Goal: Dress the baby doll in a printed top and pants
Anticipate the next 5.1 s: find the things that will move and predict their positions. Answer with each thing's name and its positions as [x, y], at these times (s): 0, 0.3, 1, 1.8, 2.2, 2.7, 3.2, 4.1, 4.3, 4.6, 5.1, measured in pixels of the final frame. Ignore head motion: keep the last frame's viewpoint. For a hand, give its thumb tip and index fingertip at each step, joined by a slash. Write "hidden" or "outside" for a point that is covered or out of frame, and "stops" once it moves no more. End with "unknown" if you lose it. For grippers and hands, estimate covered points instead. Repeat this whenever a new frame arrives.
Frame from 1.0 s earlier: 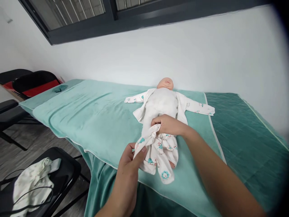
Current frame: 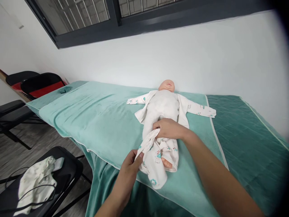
white printed baby pants: [157, 156] [157, 155] [151, 138] [154, 136] [153, 132] [154, 134] [154, 136] stops
left hand: [142, 152]/[145, 157] [145, 162]/[143, 155] [139, 123]/[141, 120] [140, 131]/[140, 135] [139, 124]/[138, 127] [133, 116]/[133, 118] [146, 105]/[144, 109] [136, 99]/[133, 99] [133, 101]/[131, 101] [131, 104]/[131, 103] [132, 105]/[132, 103]
right hand: [154, 138]/[158, 136] [156, 135]/[158, 134] [155, 130]/[158, 131] [155, 122]/[158, 124] [156, 119]/[160, 121] [155, 115]/[155, 119] [183, 110]/[186, 114] [191, 109]/[196, 109] [196, 111]/[203, 110] [195, 113]/[200, 114] [196, 113]/[196, 109]

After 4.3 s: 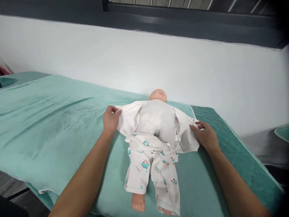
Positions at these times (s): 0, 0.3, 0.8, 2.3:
left hand: [121, 111]/[118, 111] [118, 115]/[118, 113] [119, 116]/[120, 114] [142, 142]/[140, 141]
right hand: [190, 125]/[194, 124] [189, 127]/[192, 127] [193, 130]/[191, 125] [164, 153]/[164, 147]

